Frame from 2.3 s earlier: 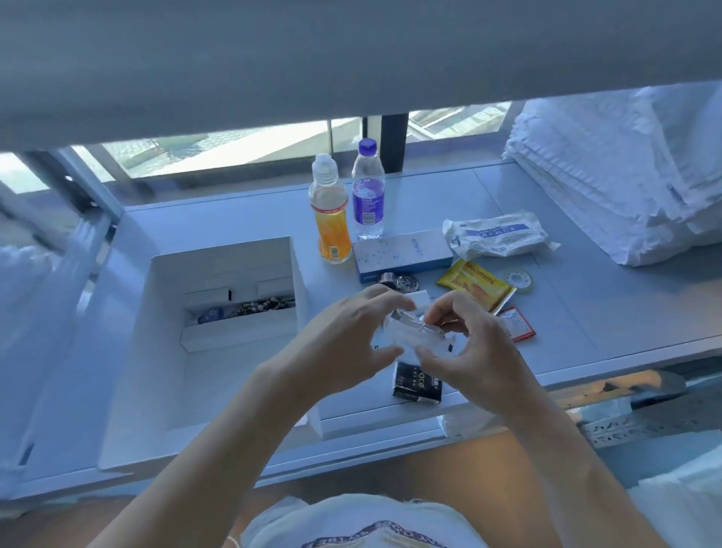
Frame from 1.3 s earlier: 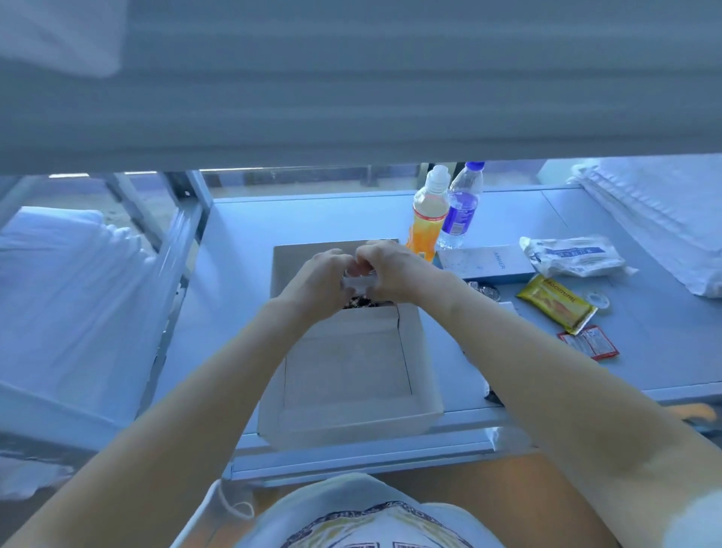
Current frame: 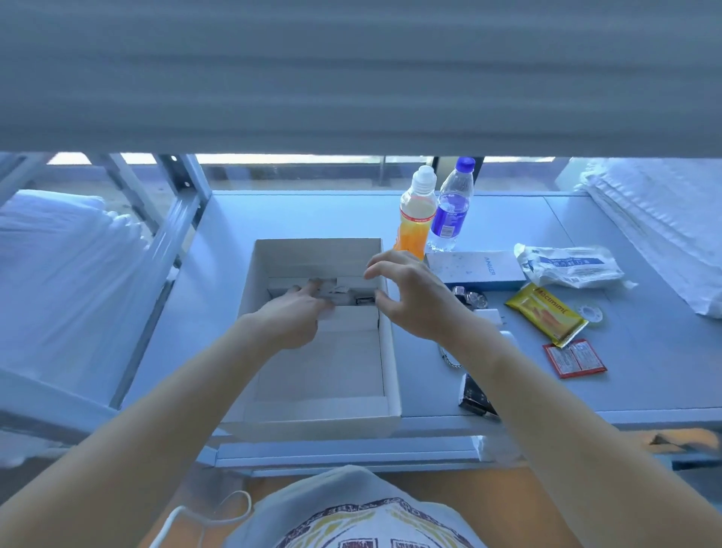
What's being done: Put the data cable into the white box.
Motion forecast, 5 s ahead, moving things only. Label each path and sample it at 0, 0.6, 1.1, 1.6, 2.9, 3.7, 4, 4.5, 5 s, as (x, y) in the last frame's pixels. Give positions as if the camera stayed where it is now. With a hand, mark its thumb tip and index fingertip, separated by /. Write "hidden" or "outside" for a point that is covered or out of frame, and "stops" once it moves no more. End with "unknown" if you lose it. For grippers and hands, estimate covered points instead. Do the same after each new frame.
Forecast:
white coiled data cable: (336, 296) (322, 298) (317, 296) (324, 297) stops
left hand: (303, 314)/(330, 310) (276, 310)/(281, 317) (290, 332)/(306, 291) (291, 341)/(301, 300) (293, 334)/(309, 302) (298, 333)/(308, 318) (297, 335)/(314, 313) (334, 328)/(343, 284) (452, 388)/(472, 337)
right hand: (381, 292)/(370, 281) (366, 284)/(344, 281) (356, 316)/(337, 287) (358, 336)/(356, 299) (361, 333)/(365, 304) (358, 330)/(358, 307) (359, 333)/(359, 304) (363, 341)/(357, 319) (495, 366)/(492, 328)

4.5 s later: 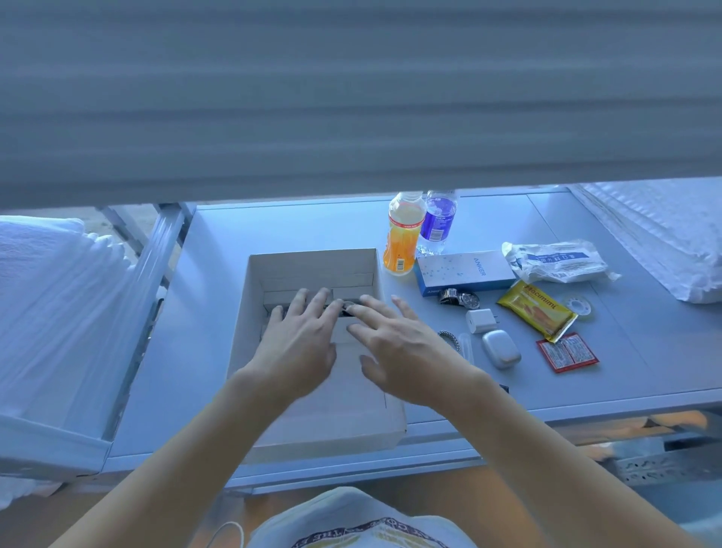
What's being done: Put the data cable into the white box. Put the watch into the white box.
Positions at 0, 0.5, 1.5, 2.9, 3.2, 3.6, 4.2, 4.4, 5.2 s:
silver metal wristwatch: (459, 298) (459, 298) (457, 299) (504, 333) (510, 336) (473, 350) (396, 344) (343, 353) (267, 376)
left hand: (331, 341)/(336, 296) (453, 394)/(469, 341) (479, 398)/(463, 368) (499, 354)/(491, 357) (496, 369)/(488, 344) (493, 355)/(485, 346) (397, 357)/(396, 322) (337, 369)/(336, 339) (291, 405)/(279, 415)
right hand: (361, 352)/(354, 330) (493, 367)/(488, 330) (467, 317)/(462, 294) (526, 344)/(502, 314) (522, 351)/(491, 316) (480, 369)/(458, 317) (416, 351)/(398, 332) (371, 348)/(350, 336) (278, 372)/(283, 364)

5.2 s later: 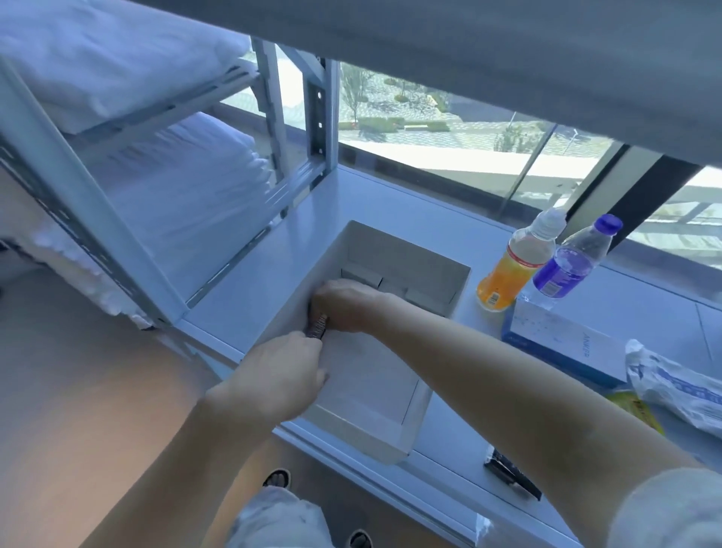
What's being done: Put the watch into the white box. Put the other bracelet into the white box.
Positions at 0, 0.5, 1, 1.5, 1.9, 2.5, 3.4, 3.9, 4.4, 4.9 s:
black Face tissue pack: (512, 475) (512, 475) (512, 475) (512, 475) (512, 475) (512, 475) (512, 475) (512, 469) (524, 459) (520, 457)
left hand: (324, 362)/(310, 364) (330, 359)/(314, 387) (315, 359)/(321, 377) (313, 366)/(330, 356) (303, 385)/(308, 383) (326, 392)/(333, 393) (496, 417)/(495, 402) (500, 419)/(494, 408) (512, 479)/(524, 433) (516, 475)/(531, 437)
right hand: (329, 330)/(336, 326) (363, 310)/(336, 303) (361, 356)/(318, 341) (358, 367)/(316, 345) (357, 366)/(313, 346) (402, 375)/(390, 334) (540, 503)/(554, 454) (521, 494)/(519, 448) (527, 487)/(553, 460) (526, 485)/(552, 463)

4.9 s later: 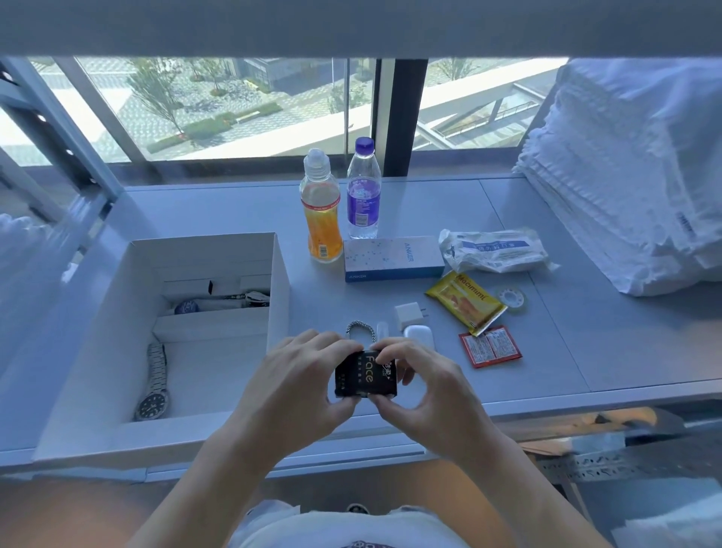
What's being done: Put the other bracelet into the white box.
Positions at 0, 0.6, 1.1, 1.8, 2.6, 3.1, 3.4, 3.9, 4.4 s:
black Face tissue pack: (365, 374) (368, 388) hidden hidden hidden (346, 377) stops
silver chain bracelet: (361, 332) (361, 332) (358, 339) (355, 323) (111, 360) (147, 364) (147, 372) (144, 374) (133, 384)
left hand: (358, 392)/(362, 354) (355, 398)/(349, 385) (357, 384)/(356, 358) (355, 361)/(363, 328) (98, 371)/(112, 364) (87, 391)/(122, 380) (88, 404)/(125, 386) (87, 407)/(124, 391) (85, 406)/(121, 392)
right hand: (373, 394)/(381, 364) (402, 358)/(407, 315) (379, 356)/(362, 350) (379, 334)/(374, 334) (177, 355)/(167, 358) (194, 357)/(186, 362) (205, 361)/(182, 360) (211, 376)/(185, 366) (189, 360)/(143, 371)

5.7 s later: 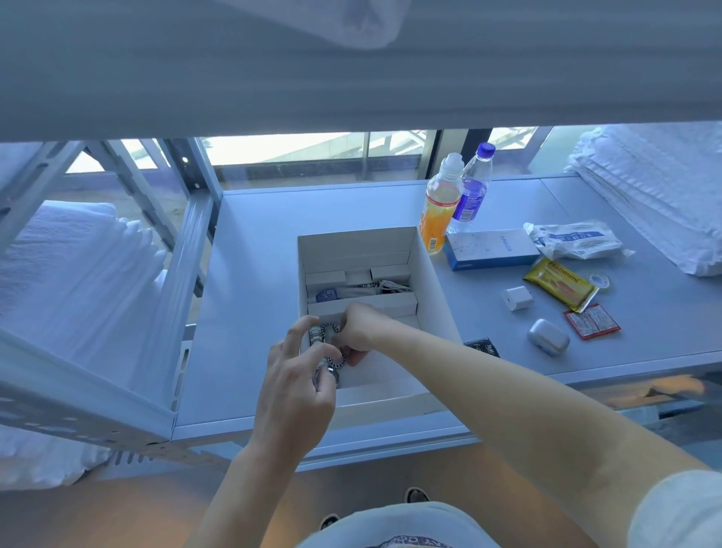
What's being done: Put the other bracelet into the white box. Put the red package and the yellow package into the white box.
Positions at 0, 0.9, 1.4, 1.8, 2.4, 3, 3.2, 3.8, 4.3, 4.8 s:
small red packet: (592, 321) (592, 321) (592, 321) (592, 321) (594, 333) (621, 317) (589, 298) (369, 320) (364, 352) (366, 360)
left hand: (324, 371)/(345, 361) (421, 333)/(423, 322) (510, 323)/(514, 313) (529, 328)/(533, 318) (544, 334)/(549, 320) (573, 338)/(579, 307) (550, 321)/(548, 277) (342, 344)/(344, 342) (325, 377)/(336, 363) (340, 367)/(350, 356)
right hand: (333, 342)/(342, 347) (506, 328)/(508, 319) (590, 323)/(592, 314) (587, 329)/(601, 303) (585, 339)/(607, 322) (630, 320)/(638, 305) (601, 301)/(608, 282) (383, 303)/(366, 293) (375, 323)/(363, 330) (371, 332)/(354, 335)

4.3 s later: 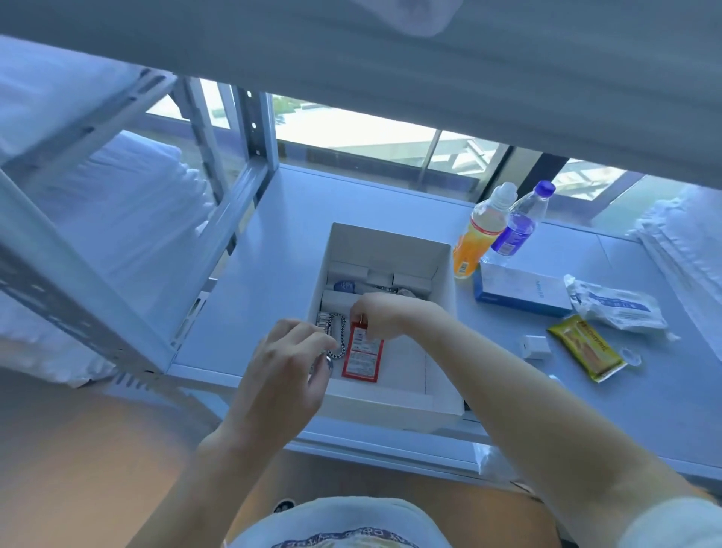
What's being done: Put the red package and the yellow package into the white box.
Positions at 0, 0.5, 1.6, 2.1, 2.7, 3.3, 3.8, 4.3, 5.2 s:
yellow snack packet: (587, 347) (587, 347) (587, 347) (587, 347) (577, 336) (580, 314) (439, 287) (387, 330) hidden
left hand: (318, 361)/(333, 351) (335, 357)/(347, 349) (356, 323)/(369, 320) (443, 339)/(458, 318) (480, 352)/(491, 337) (470, 336)/(483, 326) (423, 287)/(418, 268) (373, 301)/(385, 290) unknown
right hand: (382, 327)/(369, 330) (376, 334)/(359, 332) (419, 339)/(393, 322) (521, 341)/(511, 319) (571, 360)/(597, 334) (574, 343)/(600, 306) (435, 324)/(457, 266) (443, 333)/(443, 303) (430, 426)/(453, 325)

